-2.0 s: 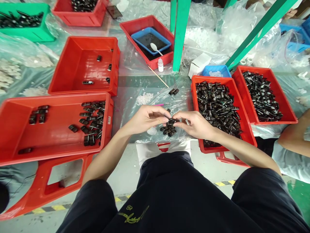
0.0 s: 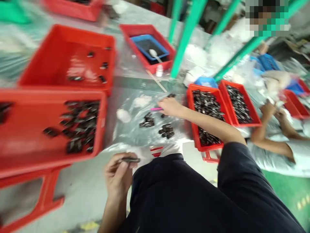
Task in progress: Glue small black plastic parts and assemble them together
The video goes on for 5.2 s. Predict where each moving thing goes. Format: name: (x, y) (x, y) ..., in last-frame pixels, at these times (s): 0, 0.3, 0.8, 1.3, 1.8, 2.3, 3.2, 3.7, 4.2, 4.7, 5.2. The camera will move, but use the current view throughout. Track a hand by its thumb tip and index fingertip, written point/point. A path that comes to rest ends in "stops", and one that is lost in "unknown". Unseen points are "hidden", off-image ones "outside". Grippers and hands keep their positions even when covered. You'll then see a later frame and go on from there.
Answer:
thin pink tool: (156, 109) (168, 95) (256, 105) hidden hidden hidden hidden hidden hidden hidden hidden
small black plastic part: (129, 160) (141, 148) (149, 135) (155, 123) hidden hidden hidden hidden hidden hidden hidden
small black plastic part: (164, 115) (164, 115) (164, 115) (164, 115) (164, 114) (166, 108) (180, 115) (170, 120) (170, 124) (169, 126) hidden
left hand: (127, 161)/(128, 157) (140, 151)/(142, 155) unknown
right hand: (161, 110)/(159, 107) (175, 92)/(169, 92) (255, 106)/(255, 108) (237, 95)/(232, 90) (168, 112)/(166, 110) (167, 111)/(166, 109) (180, 117)/(179, 119) (173, 122)/(170, 124) (173, 123)/(168, 126) (172, 124)/(167, 127) (152, 124)/(147, 115)

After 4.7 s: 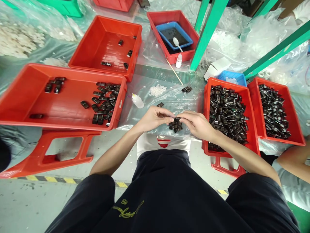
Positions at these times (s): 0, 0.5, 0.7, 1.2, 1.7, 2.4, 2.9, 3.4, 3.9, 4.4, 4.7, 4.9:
bunch of black plastic parts: hidden (158, 111) (158, 111) (159, 103) (158, 112) hidden hidden hidden hidden hidden hidden hidden
small black plastic part: hidden hidden hidden hidden hidden hidden hidden (179, 115) (187, 103) stops
left hand: (177, 120)/(175, 119) (99, 110)/(79, 98) (89, 111)/(80, 104) (136, 121)/(139, 119) (161, 140)/(164, 139) (151, 148)/(155, 146) (155, 127)/(158, 126) (175, 103)/(178, 101) (176, 100)/(178, 100) (185, 100)/(181, 101) (185, 102)/(181, 102) (184, 103)/(182, 102)
right hand: (180, 118)/(175, 121) (162, 116)/(159, 106) (156, 116)/(156, 103) (154, 106)/(158, 107) (148, 101)/(149, 107) unknown

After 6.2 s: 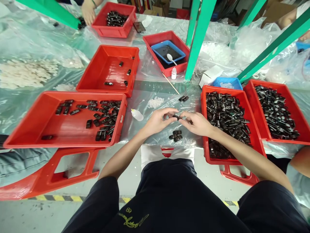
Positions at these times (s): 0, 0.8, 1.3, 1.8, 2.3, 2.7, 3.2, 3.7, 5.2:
small black plastic part: (176, 117) (190, 109) (186, 113) (184, 112) (184, 113) (183, 110) (196, 120) hidden hidden
small black plastic part: hidden hidden hidden hidden hidden hidden (172, 136) (180, 115) (184, 115)
left hand: (178, 118)/(179, 113) (172, 108)/(176, 109) (180, 109)/(179, 109) (183, 109)/(180, 109) (183, 111)/(180, 111) (182, 110)/(179, 107) (175, 136)/(174, 133) (184, 117)/(187, 114) (181, 116)/(179, 116)
right hand: (180, 120)/(180, 121) (191, 112)/(194, 116) (187, 116)/(189, 119) (185, 116)/(186, 118) (185, 117)/(188, 120) (186, 103)/(185, 115) (190, 112)/(191, 116) (183, 117)/(185, 126) (187, 115)/(186, 124)

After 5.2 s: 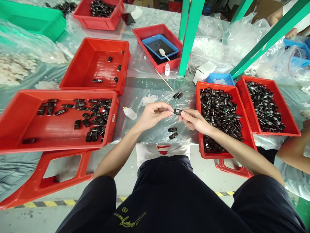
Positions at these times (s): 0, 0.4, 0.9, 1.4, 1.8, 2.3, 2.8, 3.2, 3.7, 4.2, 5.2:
small black plastic part: (178, 112) (178, 116) (176, 112) (187, 118) (191, 116) hidden hidden hidden hidden hidden hidden
small black plastic part: (172, 129) (172, 129) (172, 129) (172, 129) (172, 129) (179, 109) (187, 106) (181, 109) (179, 111) stops
left hand: (174, 113)/(173, 113) (176, 116)/(173, 115) (175, 111)/(172, 109) (168, 112)/(169, 113) (172, 129)/(173, 128) (176, 110)/(182, 105) (174, 115)/(176, 115) (176, 108)/(173, 108) (176, 109)/(174, 107) (178, 107)/(175, 107) (177, 106)/(174, 107)
right hand: (180, 112)/(181, 121) (179, 116)/(184, 126) (176, 108)/(179, 120) (177, 107)/(184, 117) (180, 101)/(186, 115) (178, 106)/(185, 119) (187, 104)/(193, 116) (182, 108)/(188, 120) (180, 109)/(188, 122) (180, 111)/(190, 125) (178, 114)/(191, 124)

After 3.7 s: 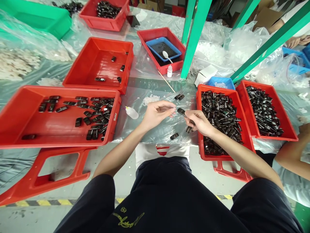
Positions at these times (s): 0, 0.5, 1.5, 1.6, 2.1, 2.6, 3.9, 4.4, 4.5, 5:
left hand: (178, 110)/(175, 108) (180, 108)/(177, 108) (179, 108)/(176, 108) (180, 108)/(176, 108) (180, 108)/(176, 108) (180, 109)/(176, 109) (181, 114)/(178, 112) (179, 109)/(174, 109) (180, 110)/(175, 110) (181, 121)/(180, 120)
right hand: (183, 110)/(190, 123) (183, 112)/(191, 126) (181, 115)/(193, 126) (181, 115)/(193, 126) (182, 117)/(192, 128) (182, 118)/(193, 128) (182, 121)/(194, 129) (182, 115)/(182, 116) (184, 115)/(181, 113) (189, 113)/(184, 122)

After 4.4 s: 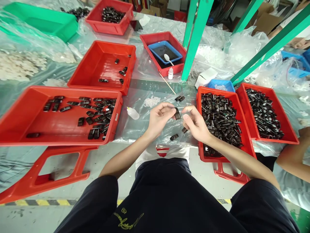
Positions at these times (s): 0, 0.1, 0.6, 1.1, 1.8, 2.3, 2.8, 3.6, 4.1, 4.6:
small black plastic part: (177, 114) (179, 116) (184, 113) (183, 115) (199, 109) (192, 113) (186, 116) hidden hidden hidden
small black plastic part: (174, 137) (174, 137) (174, 137) (172, 129) (190, 115) (192, 115) (181, 123) (170, 128) (172, 126) (167, 128)
left hand: (179, 110)/(174, 110) (180, 111)/(175, 111) (181, 122)/(180, 121) (173, 130)/(174, 128) (181, 111)/(184, 108) (183, 117)/(183, 117) (173, 112)/(172, 112) (169, 125)/(168, 125) (171, 131)/(170, 130) (164, 127)/(162, 129)
right hand: (182, 116)/(182, 117) (184, 116)/(181, 114) (188, 114)/(184, 123) (182, 115)/(183, 124) (192, 113)/(190, 125) (197, 110)/(195, 123) (181, 122)/(184, 133) (167, 135)/(179, 140) (171, 125)/(181, 131) (170, 130)/(175, 134)

